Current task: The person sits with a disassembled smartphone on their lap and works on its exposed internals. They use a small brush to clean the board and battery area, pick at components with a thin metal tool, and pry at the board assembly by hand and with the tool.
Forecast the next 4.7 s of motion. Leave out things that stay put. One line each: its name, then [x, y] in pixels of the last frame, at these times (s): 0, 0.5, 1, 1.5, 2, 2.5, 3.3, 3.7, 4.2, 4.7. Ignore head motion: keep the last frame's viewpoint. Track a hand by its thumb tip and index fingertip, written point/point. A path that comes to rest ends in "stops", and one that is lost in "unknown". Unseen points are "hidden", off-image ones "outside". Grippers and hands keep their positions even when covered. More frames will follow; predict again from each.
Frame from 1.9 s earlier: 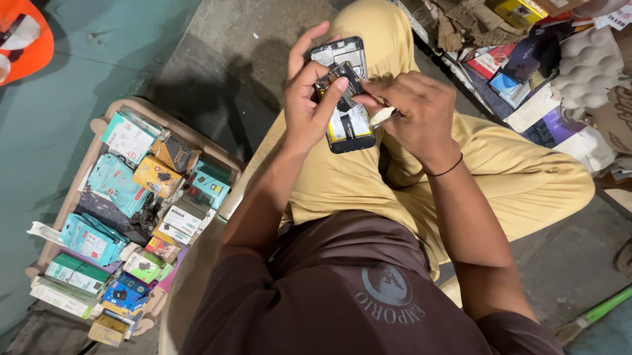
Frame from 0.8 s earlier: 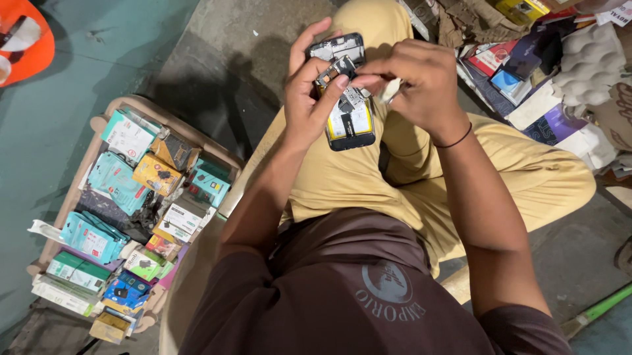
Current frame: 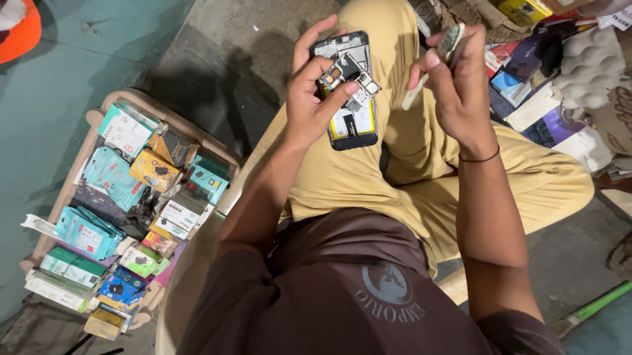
white toothbrush: [433, 67] [408, 71] [409, 55] [407, 53] [410, 52] [416, 47] [412, 52] [418, 51] stops
thin metal tool: hidden hidden [407, 92] [405, 85] [406, 85] [415, 85] [407, 91] [417, 85] [415, 79] [412, 81]
right hand: [430, 55]/[440, 47] [407, 74]/[395, 49] [400, 70]/[388, 69] [393, 70]/[391, 70] [401, 70]/[393, 68] [417, 69]/[394, 65] [420, 72]/[392, 67] [406, 69]/[395, 72] stops

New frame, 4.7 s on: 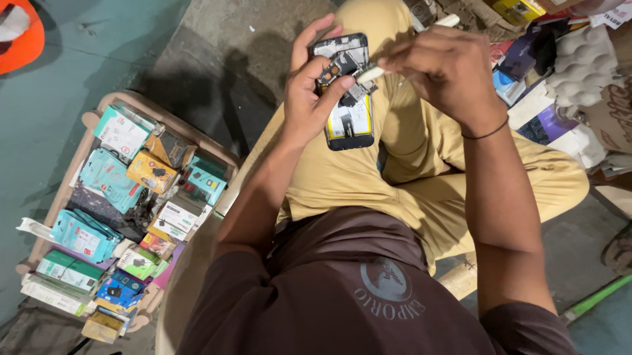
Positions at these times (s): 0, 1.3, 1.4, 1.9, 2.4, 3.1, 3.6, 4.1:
white toothbrush: [408, 48] [403, 53] [408, 57] [414, 64] [412, 53] [424, 45] [408, 82] [402, 86]
thin metal tool: [404, 82] hidden hidden [445, 81] [418, 83] [456, 68] [437, 69] [419, 70]
right hand: [395, 68]/[388, 70] [391, 71]/[388, 71] [399, 67]/[394, 69] [408, 65]/[412, 60] [409, 65]/[389, 65] [429, 45]/[431, 45] [400, 65]/[390, 63] [368, 81]/[373, 81]

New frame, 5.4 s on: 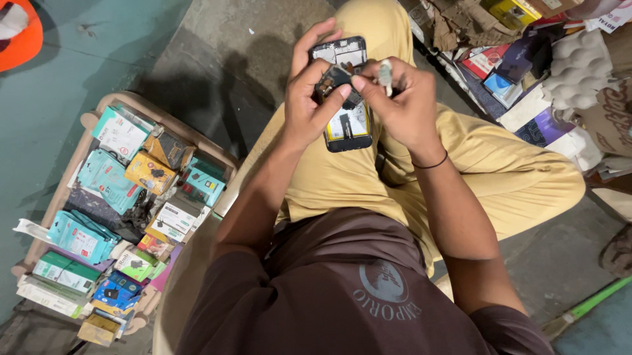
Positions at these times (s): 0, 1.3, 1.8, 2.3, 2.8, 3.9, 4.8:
phone circuit board: [338, 85] [373, 65] [380, 65] [363, 78] [354, 85] stops
white toothbrush: [386, 79] [420, 94] [416, 102] [411, 116] [366, 141] [394, 140] [392, 146]
thin metal tool: hidden [436, 85] [436, 102] [425, 126] hidden [391, 127] [384, 128]
left hand: [345, 87]/[345, 74] [341, 80]/[341, 76] [345, 78]/[330, 83] [336, 81]/[332, 93] [338, 89]/[327, 91] stops
right hand: [360, 81]/[364, 81] [401, 68]/[405, 73] [400, 74]/[402, 79] [383, 93]/[390, 89] [354, 116]/[359, 106] [372, 114]/[381, 113] [373, 119]/[380, 115]

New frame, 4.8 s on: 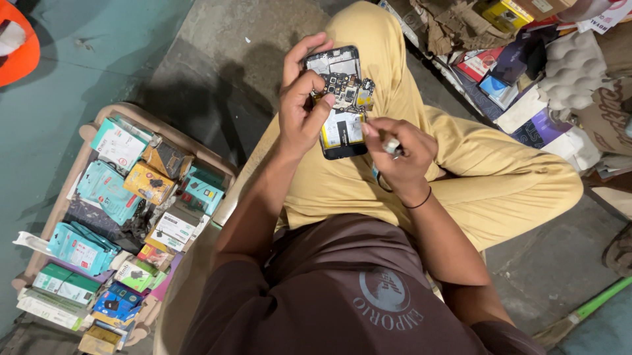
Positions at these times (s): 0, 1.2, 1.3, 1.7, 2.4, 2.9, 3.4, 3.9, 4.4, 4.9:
phone circuit board: [347, 93] [352, 81] [352, 81] [353, 82] [353, 84] [354, 84] [353, 87] [349, 85] stops
white toothbrush: [388, 152] [416, 113] [416, 112] [411, 111] [418, 113] [378, 137] [419, 92] [412, 80] [408, 83] [402, 85]
thin metal tool: [380, 135] [387, 96] [385, 96] [376, 98] [389, 97] [364, 115] [394, 90] [425, 65] hidden hidden
right hand: [369, 126]/[376, 122] [383, 100]/[388, 94] [382, 100]/[388, 95] [376, 101]/[382, 97] [387, 100]/[391, 97] [359, 117]/[366, 107] [379, 83]/[389, 79] [373, 76]/[386, 82] [366, 85]/[380, 82] [359, 87]/[382, 88]

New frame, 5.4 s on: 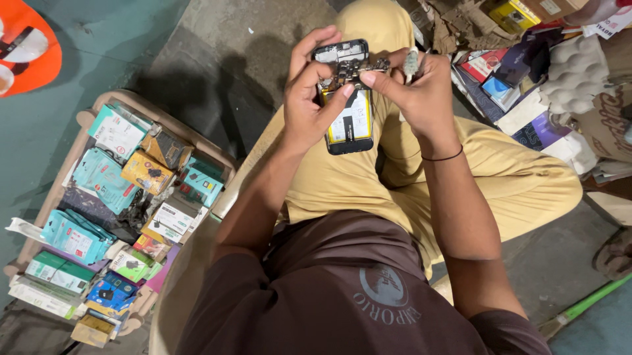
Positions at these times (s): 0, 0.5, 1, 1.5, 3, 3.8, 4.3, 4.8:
phone circuit board: [357, 72] [362, 57] [351, 59] [347, 60] stops
white toothbrush: [409, 79] [414, 80] [408, 72] [404, 65] [396, 53] stops
thin metal tool: hidden hidden [420, 52] [414, 46] [409, 46] [406, 41] stops
left hand: [350, 84]/[336, 84] [340, 82]/[334, 70] [339, 88]/[339, 86] [337, 94]/[337, 90] [301, 85]/[336, 89] [322, 73]/[330, 46] [327, 69]/[330, 45] [321, 69]/[329, 44]
right hand: [367, 76]/[378, 75] [383, 57]/[388, 56] [376, 55]/[379, 63] [370, 56]/[377, 65] [368, 59]/[374, 53] [365, 58]/[376, 40] [367, 55]/[381, 42] [365, 56]/[376, 38]

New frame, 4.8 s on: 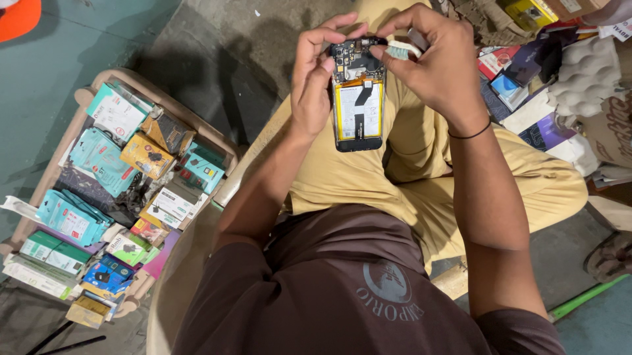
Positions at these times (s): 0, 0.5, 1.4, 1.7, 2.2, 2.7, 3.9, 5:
white toothbrush: [405, 50] [412, 47] [416, 75] [414, 71] [409, 60] [408, 63] [406, 61] [411, 63]
thin metal tool: [419, 38] [425, 34] hidden hidden [421, 50] [419, 49] [418, 51] [422, 54]
left hand: [332, 63]/[341, 38] [339, 56]/[337, 38] [359, 74]/[340, 37] [361, 72]/[342, 36] [365, 48]/[363, 43] [363, 47]/[357, 42] [356, 50]/[352, 33] [338, 79]/[334, 79]
right hand: [377, 52]/[390, 34] [378, 51]/[394, 31] [375, 72]/[394, 77] [371, 69]/[397, 75] stops

